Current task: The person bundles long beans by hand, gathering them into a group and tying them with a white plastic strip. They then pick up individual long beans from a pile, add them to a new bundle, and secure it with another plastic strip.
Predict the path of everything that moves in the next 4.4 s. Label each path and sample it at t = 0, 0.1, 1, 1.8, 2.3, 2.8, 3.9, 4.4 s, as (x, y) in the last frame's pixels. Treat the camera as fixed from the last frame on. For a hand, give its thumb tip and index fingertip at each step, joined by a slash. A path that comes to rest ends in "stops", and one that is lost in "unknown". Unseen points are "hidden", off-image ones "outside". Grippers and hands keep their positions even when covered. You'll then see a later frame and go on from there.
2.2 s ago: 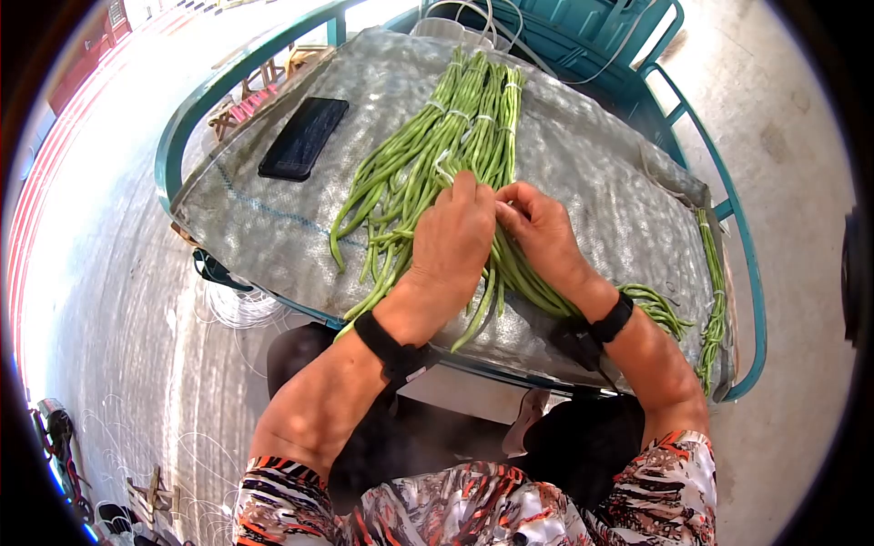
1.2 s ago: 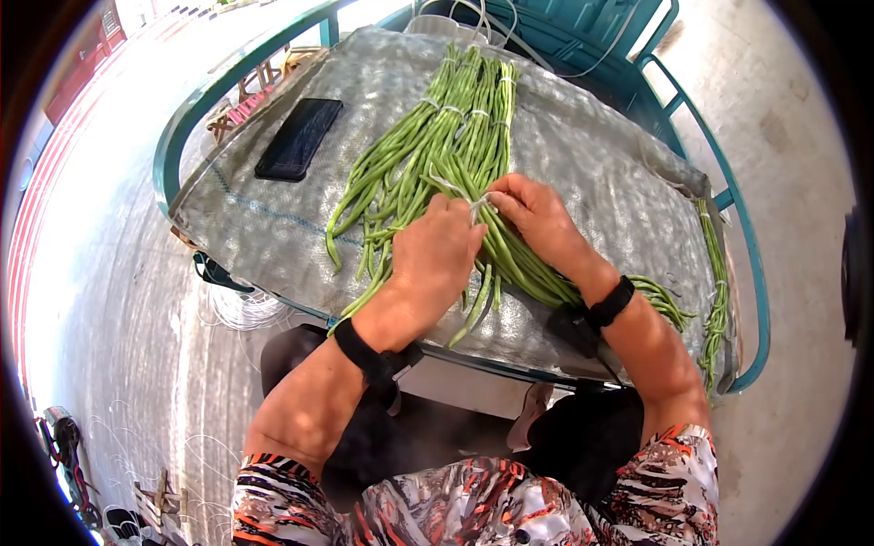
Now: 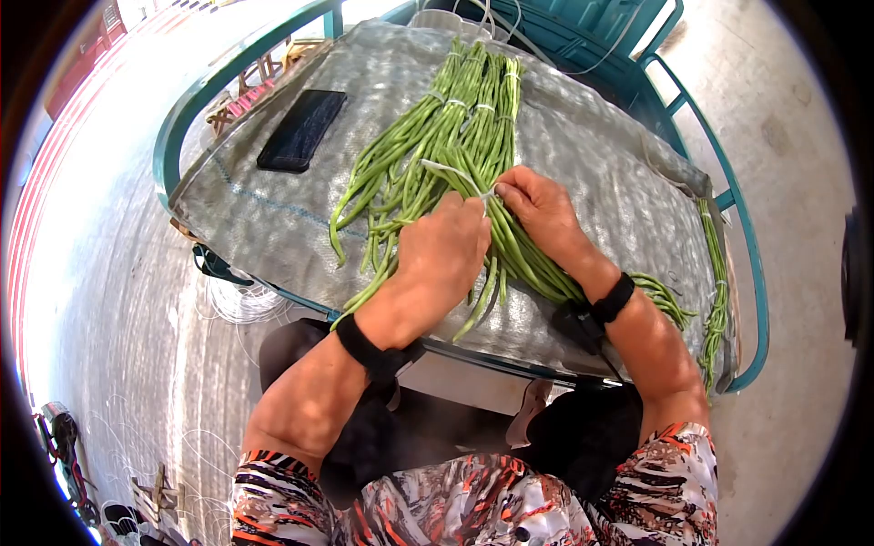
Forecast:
thick bundle of long beans: (524, 259) (524, 260) (537, 268) (571, 264) (599, 255) (588, 263) (606, 309) (620, 298)
white plastic strip: (485, 195) (487, 194) (495, 193) (503, 198) (535, 191) (535, 191) (578, 221) (603, 202)
left hand: (484, 225)/(467, 226) (482, 223)/(468, 225) (499, 250)/(484, 236) (591, 324)/(585, 303) (570, 239)/(552, 242) (581, 228)/(574, 218) (603, 253)/(605, 257) (619, 245)/(621, 239)
right hand: (503, 188)/(501, 189) (505, 184)/(505, 186) (531, 211)/(536, 197) (582, 286)/(596, 271) (608, 278)/(618, 270) (598, 299)/(606, 281) (665, 410)/(680, 384) (609, 345)/(626, 319)

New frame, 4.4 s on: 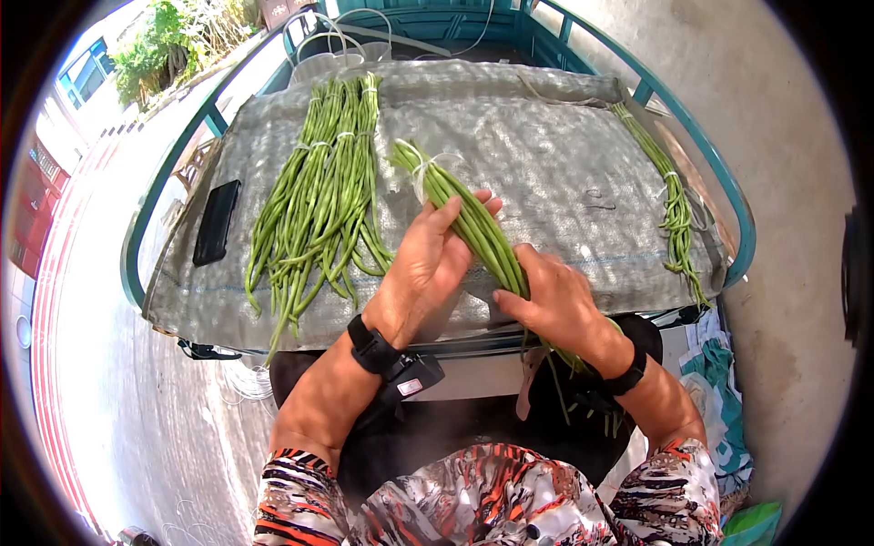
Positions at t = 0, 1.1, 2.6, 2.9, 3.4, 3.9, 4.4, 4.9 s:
thick bundle of long beans: (492, 246) (496, 269) (485, 264) (480, 261) (469, 257) (463, 234) (464, 243) (457, 249)
white plastic strip: (422, 168) (444, 178) (412, 189) (404, 188) (400, 181) (399, 154) (418, 157) (409, 160)
white plastic strip: hidden hidden (520, 258) (514, 253) (510, 234) (485, 213) (463, 195) (443, 201)
left hand: (456, 197)/(465, 189) (489, 239)/(503, 248) (503, 260)/(513, 251) (495, 259)/(507, 248) (485, 247)/(489, 244) (482, 236)/(489, 221) (432, 215)/(430, 206) (422, 200)/(426, 185)
right hand: (503, 296)/(519, 262) (522, 305)/(527, 274) (537, 254)/(536, 245) (516, 264)/(510, 252) (534, 220)/(531, 229) (436, 184)/(436, 194) (455, 174)/(466, 178) (454, 211)/(452, 201)

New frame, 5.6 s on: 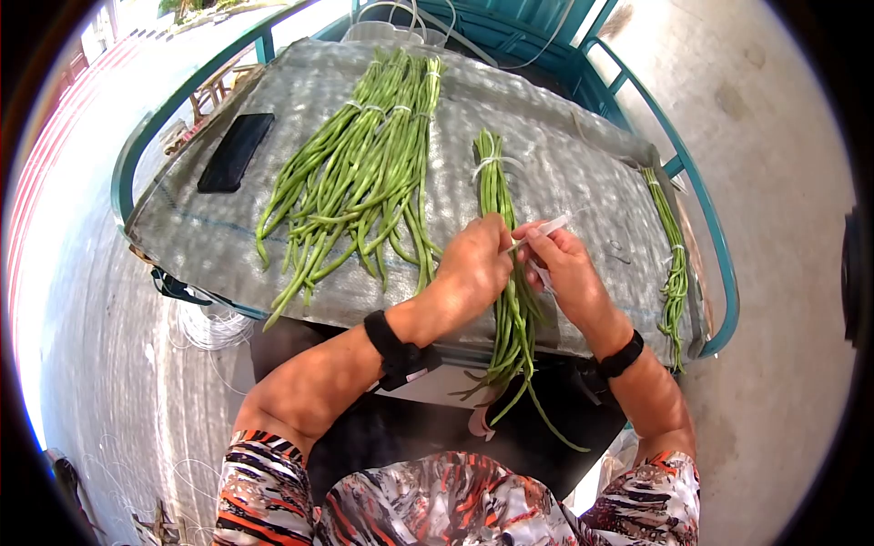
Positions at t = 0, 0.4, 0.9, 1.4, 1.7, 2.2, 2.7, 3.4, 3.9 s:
white plastic strip: (489, 162) (488, 160) (492, 161) (509, 159) (515, 162) stops
white plastic strip: (538, 235) (547, 219) (542, 212) (514, 244) (515, 238) (518, 238) (511, 247) (514, 240) (517, 240)
left hand: (498, 251)/(499, 245) (507, 251)/(512, 238) (514, 235)/(508, 236) (510, 225)/(508, 234) (510, 228)/(494, 222) (511, 245)/(513, 230) (510, 253)/(497, 245) (495, 242)/(495, 236) (489, 247)/(501, 240)
right hand: (534, 232)/(517, 238) (544, 220)/(525, 225) (562, 205)/(541, 212) (525, 252)/(526, 239) (525, 248)/(524, 245) (527, 249)/(523, 247) (525, 248)/(526, 244) (524, 248)/(524, 240) (530, 243)/(531, 238)

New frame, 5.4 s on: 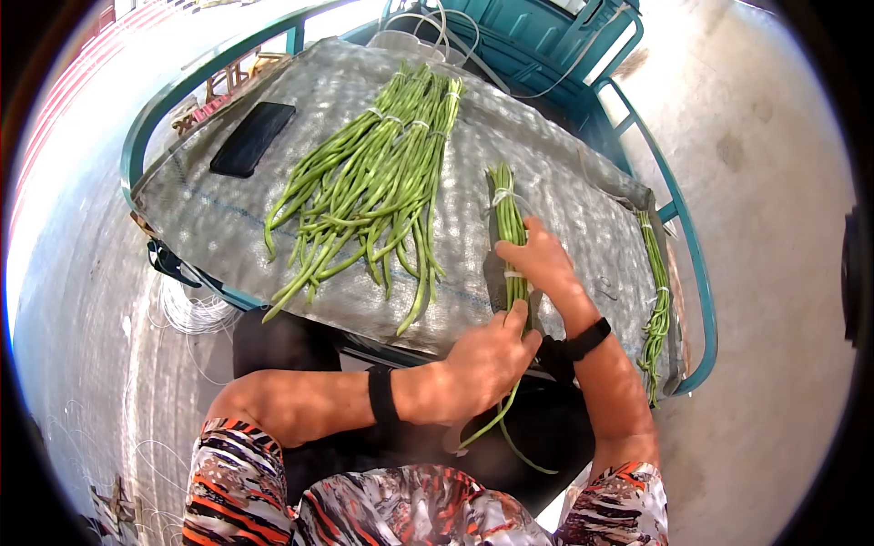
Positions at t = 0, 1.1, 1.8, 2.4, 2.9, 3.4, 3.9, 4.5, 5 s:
thick bundle of long beans: (516, 287) (518, 281) (511, 281) (511, 272) (510, 276) (509, 279) (528, 243) (461, 186) (458, 188)
white plastic strip: (501, 195) (510, 175) (501, 190) (495, 185) (498, 188) (497, 188) (523, 120) (466, 86) (463, 98)
white plastic strip: (513, 274) (521, 252) (510, 252) (508, 237) (508, 247) (509, 250) (538, 187) (466, 128) (462, 135)
left hand: (521, 359)/(522, 338) (535, 308)/(530, 307) (529, 315)/(524, 309) (525, 291)/(532, 295) (526, 305)/(527, 304) (524, 311)/(522, 306) (530, 316)/(523, 293) (462, 219)/(459, 199) (465, 249)/(440, 207)
right hand: (504, 241)/(526, 228) (537, 217)/(515, 216) (522, 217)/(494, 233) (530, 219)/(481, 225) (526, 217)/(483, 229) (523, 214)/(504, 218) (543, 160)/(530, 161) (476, 114)/(473, 117) (459, 132)/(478, 134)

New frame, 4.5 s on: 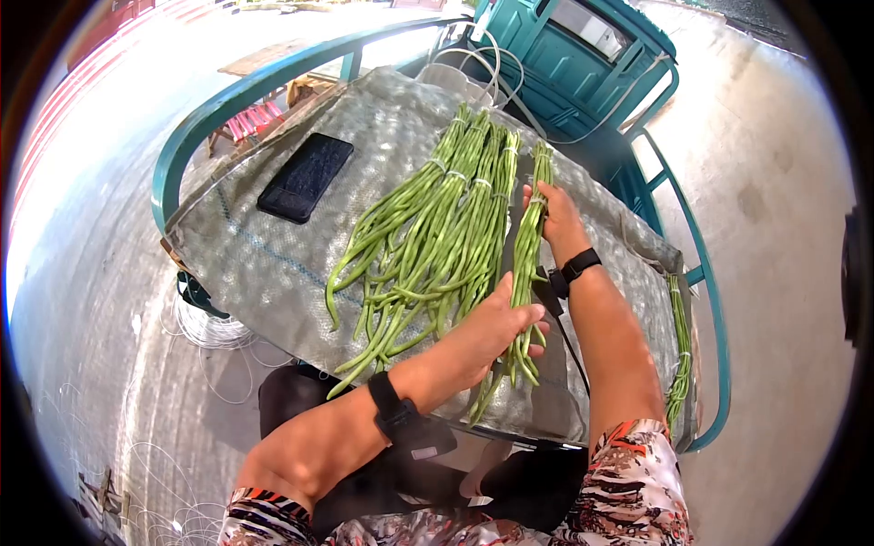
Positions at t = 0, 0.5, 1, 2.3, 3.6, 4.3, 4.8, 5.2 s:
white plastic strip: (537, 199) (533, 204) (529, 209) (528, 212) (530, 213) (526, 209) (526, 207) (520, 205)
left hand: (542, 310)/(532, 280) (533, 333)/(508, 283) (536, 336)/(508, 290) (528, 334)/(507, 294) (525, 329)/(501, 294) (521, 324)/(496, 283) (528, 346)/(512, 300) (521, 357)/(517, 310)
right hand: (539, 179)/(535, 180) (515, 191)/(531, 193) (541, 217)/(542, 213) (543, 185)/(541, 181) (533, 168)/(535, 181) (517, 169)/(530, 185) (528, 170)/(523, 177) (540, 219)/(540, 231)

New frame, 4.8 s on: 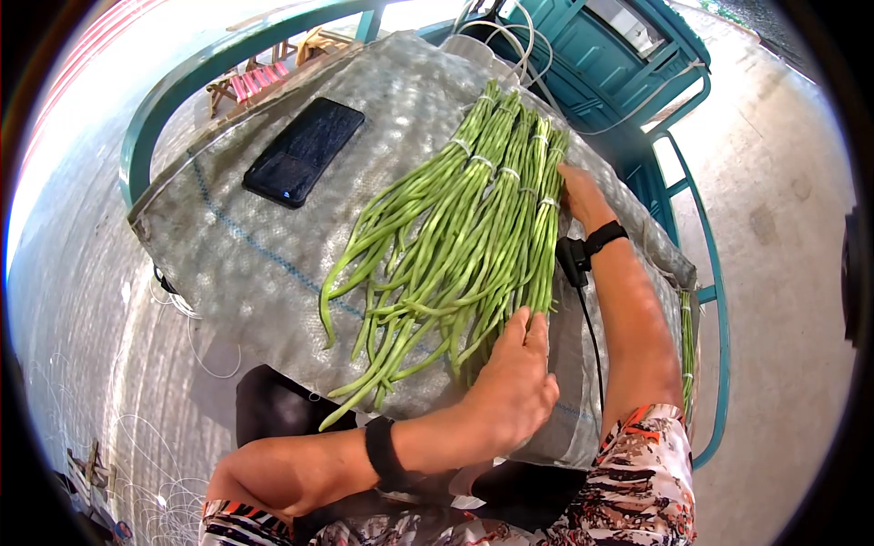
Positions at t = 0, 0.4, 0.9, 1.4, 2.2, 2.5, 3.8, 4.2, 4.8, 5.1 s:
thick bundle of long beans: (542, 246) (545, 257) (540, 255) (542, 267) (548, 256) stops
thin bundle of long beans: (687, 360) (687, 360) (687, 360) (687, 360) (687, 360) (687, 360) (687, 379) (694, 377) (670, 397) (670, 397)
left hand: (550, 378)/(537, 321) (540, 388)/(543, 334) (547, 397)/(563, 358) (546, 389)/(559, 346) (535, 387)/(551, 348) (666, 462)/(668, 426) (636, 357)/(629, 362) (638, 361)/(629, 364) (676, 336)/(669, 325) (617, 314)/(611, 304)
right hand: (557, 163)/(550, 170) (573, 226)/(569, 237) (556, 294)/(548, 296) (571, 371)/(566, 348) (616, 433)/(610, 417) (649, 415)/(651, 401) (683, 382)/(689, 383) (689, 383)/(697, 374) (688, 405)/(689, 396) (679, 384)/(679, 381)

